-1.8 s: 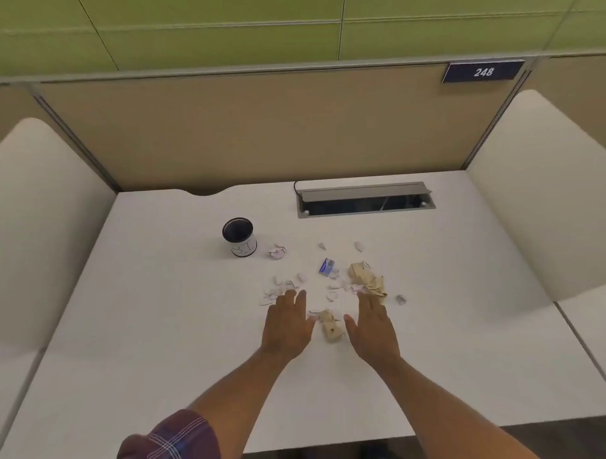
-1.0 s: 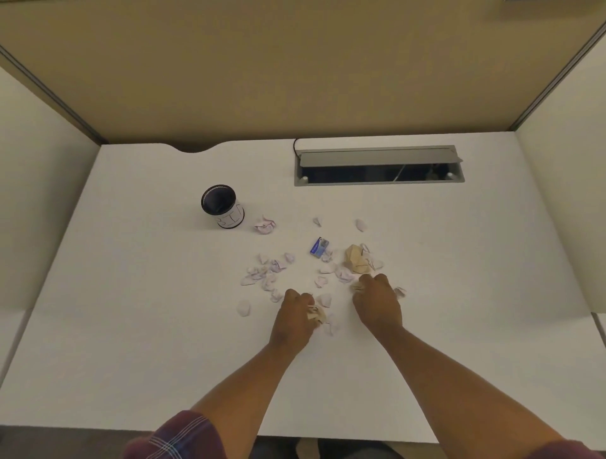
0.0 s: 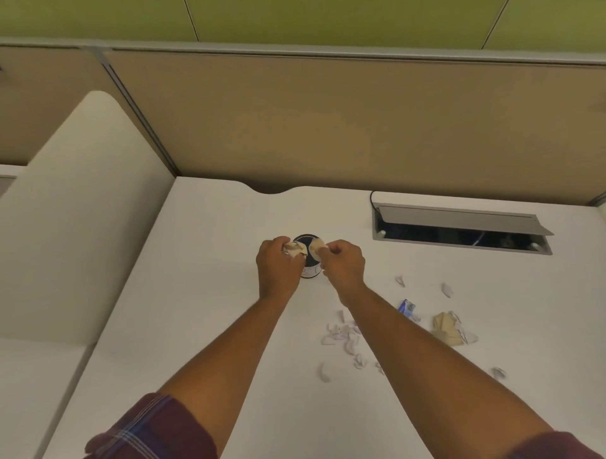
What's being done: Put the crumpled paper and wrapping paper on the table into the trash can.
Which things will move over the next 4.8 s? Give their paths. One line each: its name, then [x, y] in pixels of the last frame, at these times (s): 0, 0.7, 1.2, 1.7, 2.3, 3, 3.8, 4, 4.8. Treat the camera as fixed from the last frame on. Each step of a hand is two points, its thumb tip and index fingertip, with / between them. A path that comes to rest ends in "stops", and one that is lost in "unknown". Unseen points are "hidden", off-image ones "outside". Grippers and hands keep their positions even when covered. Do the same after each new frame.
large tan crumpled paper: [447, 327] [447, 327] [447, 327] [443, 323] [412, 306] [370, 282] [305, 239] [300, 241] [300, 251]
white crumpled paper ball: [345, 278] [345, 278] [345, 278] [345, 278] [354, 300] [321, 284] hidden hidden hidden
left hand: [299, 257]/[289, 242] [299, 251]/[293, 241] [335, 302]/[332, 289] [358, 305]/[350, 276] [343, 306]/[355, 302] [326, 287]/[324, 285] [297, 252]/[296, 247] [299, 255]/[289, 242] [289, 256]/[286, 248]
right hand: [318, 244]/[321, 255] [326, 248]/[328, 246] [408, 303]/[410, 299] [442, 328]/[455, 318] [447, 347]/[437, 341] [365, 281]/[367, 279] [305, 238]/[308, 238] [304, 248]/[304, 242] [292, 265]/[299, 254]

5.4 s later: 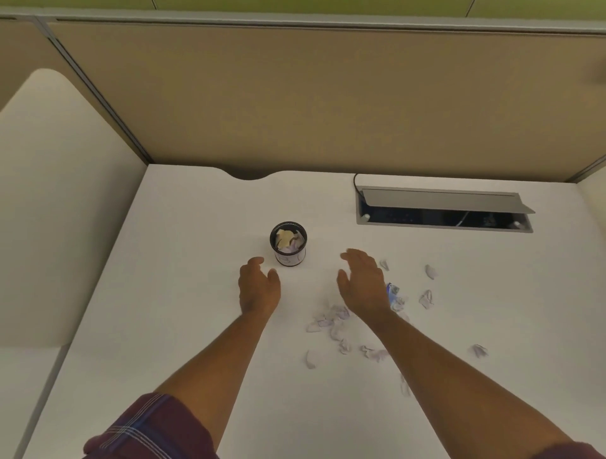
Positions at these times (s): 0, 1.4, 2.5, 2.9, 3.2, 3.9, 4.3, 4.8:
bunch of white paper scraps: [330, 321] [357, 342] [292, 229] [288, 228] [290, 229] [290, 238] stops
left hand: [271, 271]/[262, 260] [352, 347]/[360, 333] [281, 234]/[283, 234] [282, 231]/[281, 243] [286, 236]/[284, 244] [289, 250]/[280, 224] [282, 278]/[259, 225] [285, 281]/[266, 230]
right hand: [343, 272]/[343, 257] [380, 364]/[372, 344] [304, 232]/[302, 233] [293, 236]/[292, 240] [298, 233]/[295, 237] [304, 235]/[301, 222] [284, 270]/[285, 234] [280, 273]/[281, 239]

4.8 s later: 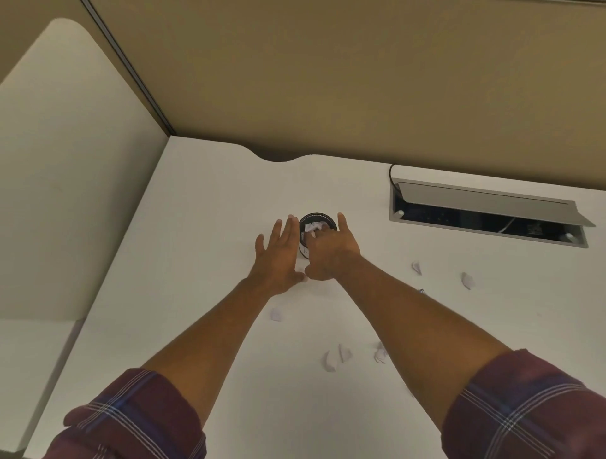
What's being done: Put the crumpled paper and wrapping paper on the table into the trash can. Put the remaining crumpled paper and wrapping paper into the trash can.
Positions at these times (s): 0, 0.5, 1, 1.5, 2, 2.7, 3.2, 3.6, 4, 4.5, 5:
handful of white paper scraps: [381, 353] [381, 353] [381, 353] [381, 353] [381, 353] [381, 353] [390, 346] [388, 346] [395, 336] [402, 336] [398, 338]
grayish crumpled paper scrap: [514, 372] [514, 372] [514, 372] [514, 372] [514, 372] [525, 361] [420, 354] [413, 355] hidden hidden hidden
left hand: [310, 276]/[293, 220] [310, 273]/[300, 221] [289, 260]/[274, 226] [279, 300]/[268, 283] [308, 330]/[303, 320] [348, 354]/[329, 334] [376, 361]/[367, 344] [370, 371]/[356, 355] [388, 354]/[371, 329] [401, 356]/[392, 304] [388, 354]/[390, 320]
right hand: [305, 269]/[308, 231] [315, 258]/[305, 236] [355, 237]/[344, 228] [311, 305]/[300, 278] [348, 340]/[346, 315] [530, 374]/[528, 361] [433, 376]/[423, 363] [421, 417]/[449, 387] [399, 358]/[414, 332] [458, 301]/[463, 281] [400, 362]/[408, 321]

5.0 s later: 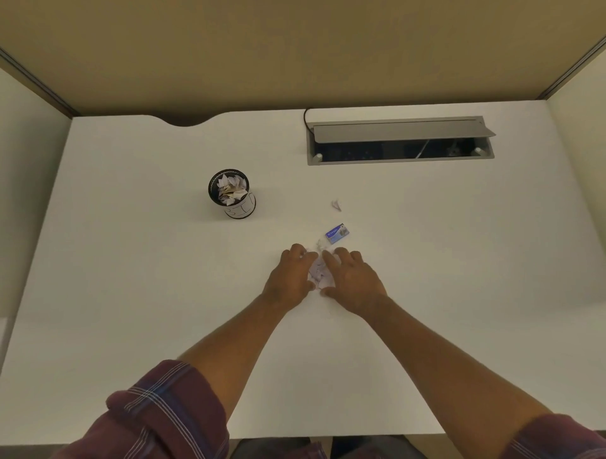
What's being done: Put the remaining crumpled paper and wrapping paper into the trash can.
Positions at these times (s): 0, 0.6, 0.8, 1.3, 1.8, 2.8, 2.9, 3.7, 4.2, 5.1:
handful of white paper scraps: [320, 272] [315, 275] [310, 269] [242, 194] [222, 184] [228, 186] stops
tiny white paper scrap: [336, 205] [336, 205] [336, 205] [336, 205] hidden hidden hidden [348, 207] hidden hidden
white crumpled paper scrap: [323, 245] [323, 245] [323, 245] [323, 245] [323, 245] [323, 245] [323, 245] [324, 258] [321, 281] [288, 302]
left hand: [315, 288]/[314, 257] [304, 278]/[303, 275] [297, 273]/[296, 268] [230, 200]/[226, 195] [210, 187]/[211, 179] [214, 184]/[218, 187] [229, 190]/[232, 195] [328, 270]/[324, 252] [316, 279]/[318, 279] [283, 302]/[286, 301]
right hand: [323, 292]/[329, 255] [332, 277]/[327, 273] [326, 271]/[325, 271] [249, 194]/[249, 190] [230, 186]/[227, 179] [284, 170]/[277, 169] [301, 176]/[295, 175] [371, 235]/[349, 210] [367, 287]/[356, 264] [331, 318]/[330, 320]

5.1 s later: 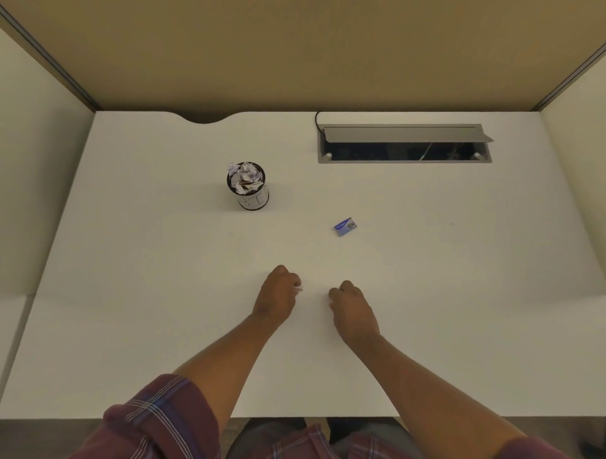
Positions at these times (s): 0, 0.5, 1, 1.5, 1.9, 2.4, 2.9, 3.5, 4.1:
tiny white paper scrap: hidden hidden [247, 180] [233, 164] hidden hidden hidden hidden hidden
white crumpled paper scrap: [298, 288] [278, 276] [229, 185] [240, 169] [236, 168] hidden hidden hidden hidden
left hand: [293, 288]/[296, 288] [280, 278]/[280, 279] [233, 183]/[232, 181] [240, 170]/[240, 168] [229, 171]/[228, 166] [230, 182]/[230, 172] [232, 183]/[234, 175] [228, 185]/[234, 176] [232, 221]/[223, 207]
right hand: [339, 304]/[337, 306] [329, 289]/[321, 288] [261, 184]/[258, 183] [249, 170]/[250, 177] [263, 171]/[258, 171] [244, 201]/[237, 176] [239, 208]/[236, 182] [254, 189]/[242, 177] [352, 218]/[352, 213]

